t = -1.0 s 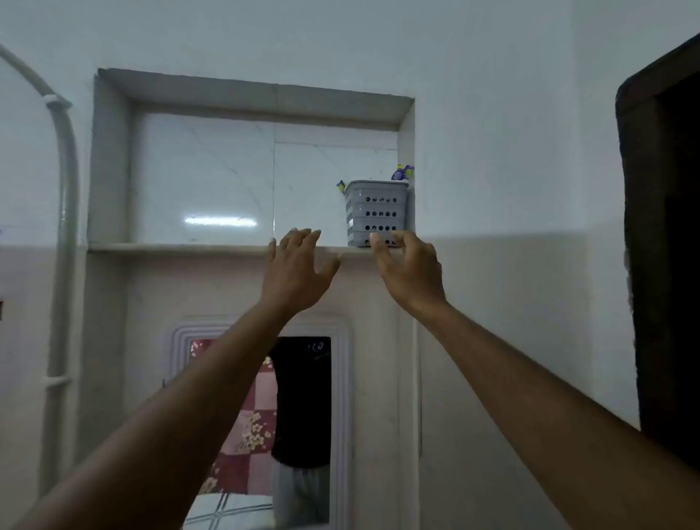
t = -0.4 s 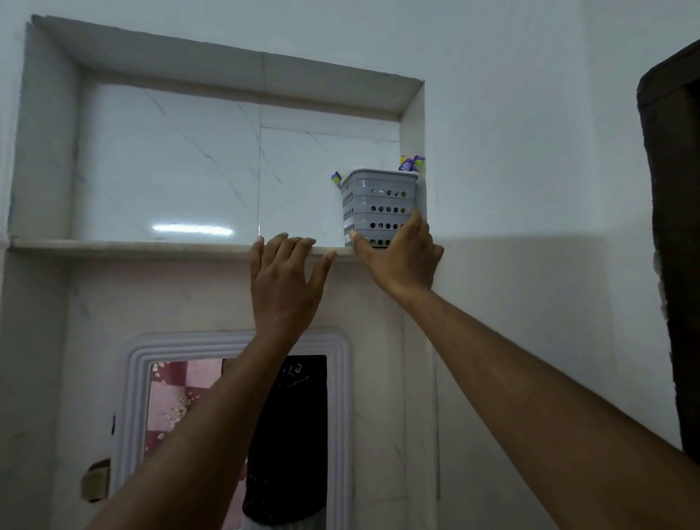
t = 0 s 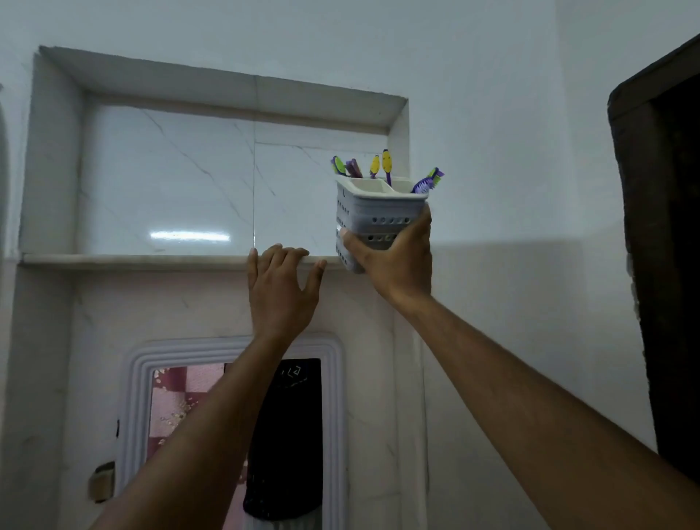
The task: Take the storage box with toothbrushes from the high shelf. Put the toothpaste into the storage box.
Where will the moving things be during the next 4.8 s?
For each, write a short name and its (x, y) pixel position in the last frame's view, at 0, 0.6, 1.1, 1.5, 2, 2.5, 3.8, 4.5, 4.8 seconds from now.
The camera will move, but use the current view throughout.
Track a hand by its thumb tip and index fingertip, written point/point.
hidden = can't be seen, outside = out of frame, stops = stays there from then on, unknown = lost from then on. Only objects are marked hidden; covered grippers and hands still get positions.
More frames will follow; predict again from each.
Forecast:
gray perforated toothbrush storage box: (378, 224) (421, 413) outside outside outside outside outside outside outside
left hand: (320, 262)/(304, 254) (330, 420)/(315, 406) outside outside outside outside outside outside outside
right hand: (343, 230)/(418, 202) (381, 429)/(451, 365) outside outside outside outside outside outside outside

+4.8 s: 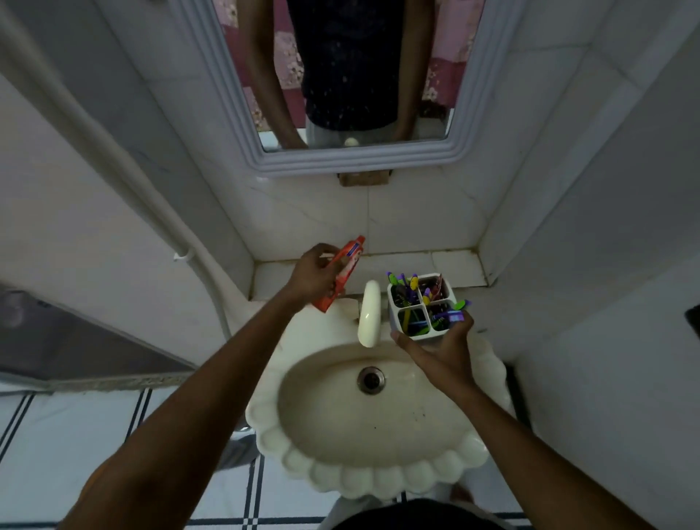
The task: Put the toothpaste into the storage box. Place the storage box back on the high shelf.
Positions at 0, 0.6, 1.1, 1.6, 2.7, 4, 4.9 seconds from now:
gray perforated toothbrush storage box: (423, 308) (429, 315) (433, 312) (433, 315) (441, 285) hidden hidden
red-orange toothpaste tube: (339, 273) (411, 300) (422, 314) (425, 319) (431, 256) hidden hidden
left hand: (345, 260)/(338, 254) (403, 297)/(404, 279) (415, 298)/(421, 277) (415, 301)/(410, 292) (393, 263)/(380, 242) unknown
right hand: (391, 337)/(443, 305) (399, 343)/(444, 309) (401, 343)/(447, 309) (400, 343)/(451, 307) (415, 294)/(469, 266) unknown

